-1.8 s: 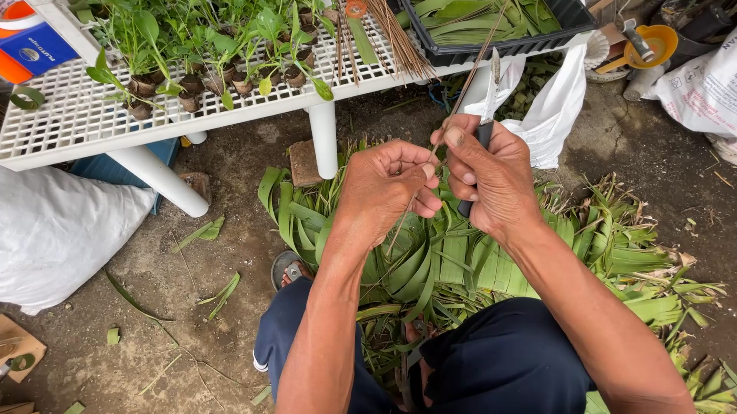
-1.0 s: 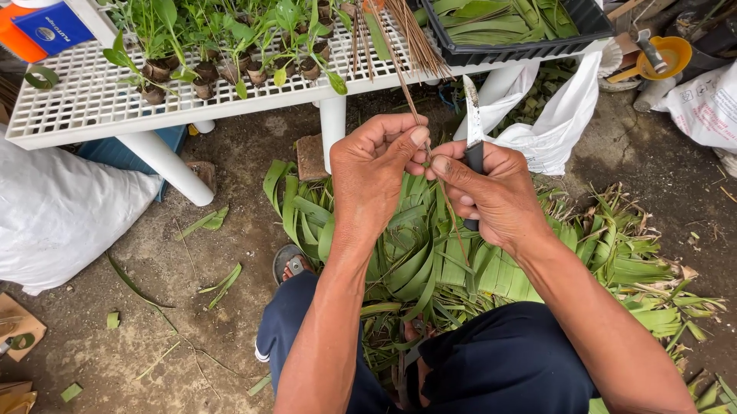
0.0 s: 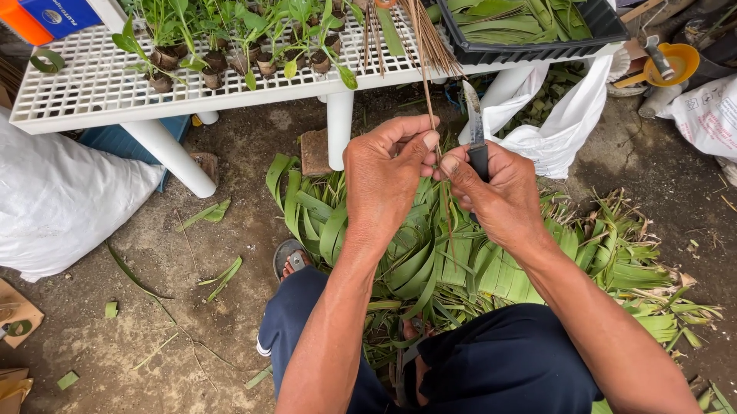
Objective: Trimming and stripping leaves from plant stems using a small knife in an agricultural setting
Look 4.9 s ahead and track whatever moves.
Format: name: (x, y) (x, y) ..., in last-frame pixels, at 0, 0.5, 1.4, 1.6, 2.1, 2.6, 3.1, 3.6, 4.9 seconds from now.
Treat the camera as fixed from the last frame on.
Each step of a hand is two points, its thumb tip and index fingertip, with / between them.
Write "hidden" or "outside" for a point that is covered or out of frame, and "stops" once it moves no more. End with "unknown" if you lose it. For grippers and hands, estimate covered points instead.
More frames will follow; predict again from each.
small knife with black handle: (478, 148) (502, 117) (461, 187) (506, 221) (619, 161) (539, 164) (508, 7) hidden (399, 6)
thin brown stick: (434, 132) (385, 122) (333, 95) (405, 131) (584, 94) (470, 86) (276, 66) (188, 6) (205, 24)
thin brown stick: hidden (458, 56) hidden hidden hidden hidden hidden outside hidden
left hand: (433, 138)/(434, 122) (381, 118)/(386, 99) (346, 110)/(348, 96) (333, 113)/(347, 116) (249, 248)/(249, 250) (461, 102)/(467, 111) (274, 60)/(286, 68) (233, 28)/(251, 45) (232, 39)/(250, 51)
right hand: (448, 157)/(447, 168) (475, 123)/(471, 135) (427, 203)/(427, 202) (475, 234)/(464, 225) (586, 166)/(574, 152) (500, 162)/(489, 162) (468, 21)/(462, 30) outside (416, 27)/(416, 26)

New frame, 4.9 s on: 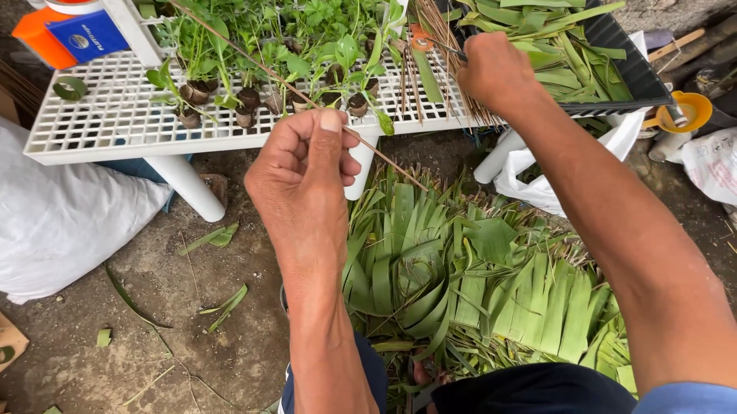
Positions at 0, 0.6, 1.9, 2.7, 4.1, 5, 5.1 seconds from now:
small knife with black handle: (458, 55) (589, 188) (691, 296) (624, 245) (643, 362) (736, 269) outside
thin brown stick: (302, 95) (420, 112) (505, 225) (426, 260) (598, 230) (594, 230) (598, 237)
left hand: (330, 114)/(344, 124) (431, 123)/(431, 114) (586, 246)/(633, 264) (536, 241)/(556, 242) (586, 241)/(587, 224) (576, 248)/(583, 224) (579, 251)/(588, 231)
right hand: (472, 77)/(475, 77) (548, 185)/(520, 191) (643, 268)/(640, 271) (581, 238)/(584, 241) (678, 412)/(660, 388) unknown

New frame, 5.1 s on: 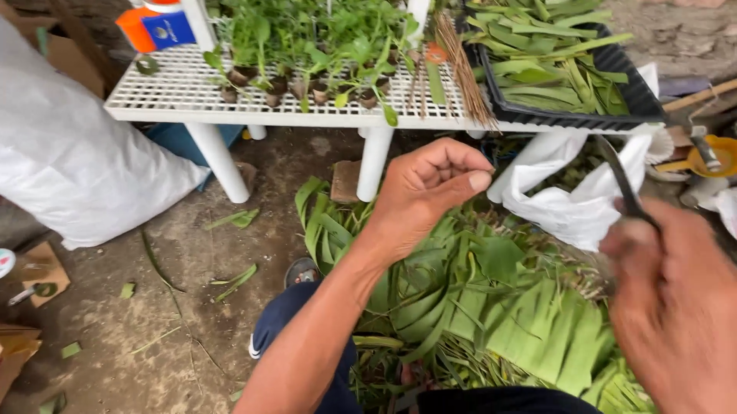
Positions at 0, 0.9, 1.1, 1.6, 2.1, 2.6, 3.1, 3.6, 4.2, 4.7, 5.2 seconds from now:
small knife with black handle: (633, 207) (552, 205) (542, 213) (532, 216) (529, 214) (534, 235) (529, 230) stops
thin brown stick: (493, 171) (457, 184) (465, 187) (465, 193) (464, 189) (462, 191) (475, 204) (466, 201) (449, 189) (453, 192) (455, 193)
left hand: (478, 182)/(487, 168) (524, 203)/(526, 201) (521, 204)/(525, 202) (523, 211)/(523, 205) (520, 209)/(518, 205) (519, 217)/(520, 213) (519, 223)/(518, 222) (524, 220)/(520, 221) (516, 212)/(514, 206) (518, 213)/(514, 215) (522, 217)/(516, 222)
right hand: (624, 218)/(602, 208) (557, 229)/(552, 209) (548, 238)/(539, 212) (543, 232)/(536, 215) (540, 230)/(534, 211) (526, 238)/(530, 218) (534, 243)/(530, 224) (534, 240)/(530, 221) (532, 239)/(532, 223) (533, 241)/(536, 219) (533, 241)/(537, 221)

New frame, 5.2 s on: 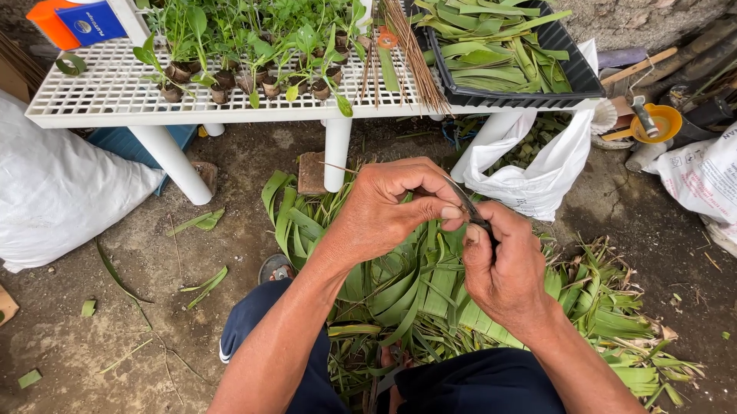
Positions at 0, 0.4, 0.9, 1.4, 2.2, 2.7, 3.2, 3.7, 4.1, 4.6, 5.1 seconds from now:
thin brown stick: (400, 189) (396, 188) (401, 189) (395, 194) (394, 203) (398, 203) (429, 205) (451, 215) (461, 214) (488, 224) (471, 208)
right hand: (480, 228)/(483, 208) (478, 228)/(481, 209) (474, 230)/(476, 214) (477, 229)/(478, 215) (475, 226)/(485, 204) (481, 227)/(496, 212) (480, 228)/(495, 214) (476, 228)/(493, 212) (484, 230)/(503, 212) (474, 233)/(491, 210) (469, 224)/(487, 202)

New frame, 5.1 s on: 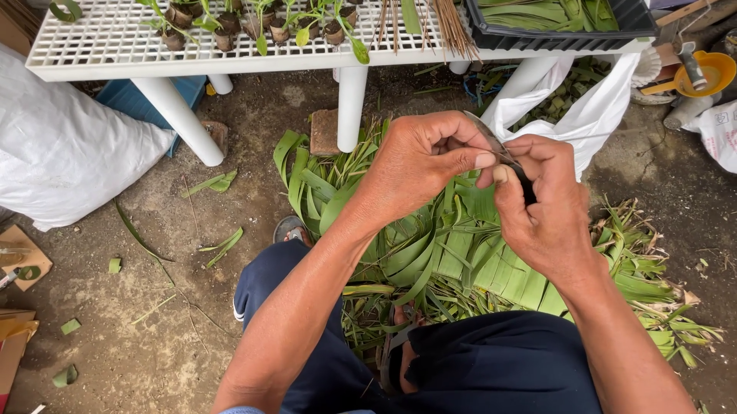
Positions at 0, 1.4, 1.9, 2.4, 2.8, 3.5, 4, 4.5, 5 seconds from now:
small knife with black handle: (508, 161) (548, 170) (490, 173) (498, 167) (512, 165) (519, 165) (514, 164) (535, 154) (549, 155)
thin brown stick: (501, 155) (408, 104) (391, 82) (385, 75) (370, 71) (370, 67) (368, 73) (414, 96) (389, 110)
left hand: (493, 154)/(490, 163) (413, 91)/(413, 76) (387, 72)/(382, 60) (377, 67)/(370, 53) (357, 62)/(354, 50) (359, 61)/(356, 48) (345, 55)/(336, 39) (421, 98)/(405, 59) (474, 145)/(483, 150)
right hand: (497, 174)/(517, 150) (497, 175)/(515, 161) (453, 185)/(448, 184) (461, 181)/(456, 177) (474, 181)/(468, 175) (483, 178)/(478, 171) (481, 176)/(475, 170) (496, 162)/(493, 158) (514, 162)/(501, 164)

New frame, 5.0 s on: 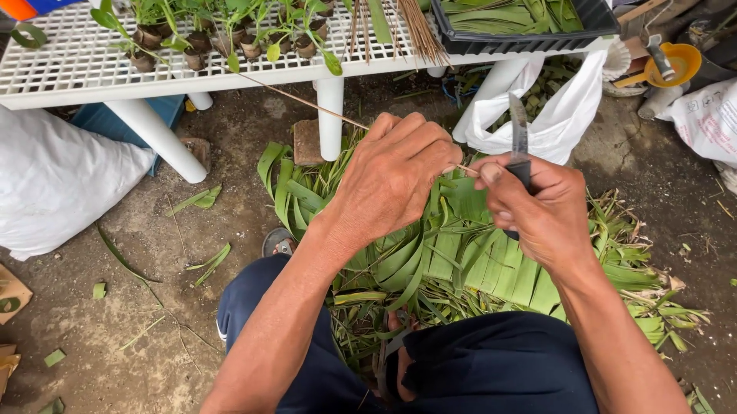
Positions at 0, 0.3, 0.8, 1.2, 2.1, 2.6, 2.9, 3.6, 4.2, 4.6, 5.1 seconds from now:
small knife with black handle: (519, 161) (523, 163) (502, 173) (488, 174) (489, 177) (488, 181) (489, 184) (486, 189) (489, 184) (510, 173) (486, 172)
thin brown stick: (359, 125) (358, 127) (382, 141) (390, 139) (388, 143) (383, 143) (382, 145) (376, 147) (385, 154) (396, 156) (436, 169)
left hand: (444, 157)/(454, 160) (455, 168)/(467, 166) (454, 161)/(467, 157) (464, 160)/(469, 169) (458, 162)/(466, 171) (458, 164)/(466, 177) (456, 165)/(466, 178) (455, 173)/(463, 181) (462, 173)/(468, 183) (450, 161)/(465, 159) (465, 163)/(469, 176)
right hand: (486, 170)/(474, 171) (486, 174)/(479, 177) (503, 191)/(491, 171) (490, 196)/(488, 174) (490, 198)/(492, 181) (485, 202)/(495, 176) (485, 203)/(500, 176) (475, 193)/(469, 192) (480, 191)/(480, 193) (497, 187)/(513, 189) (478, 190)/(495, 169)

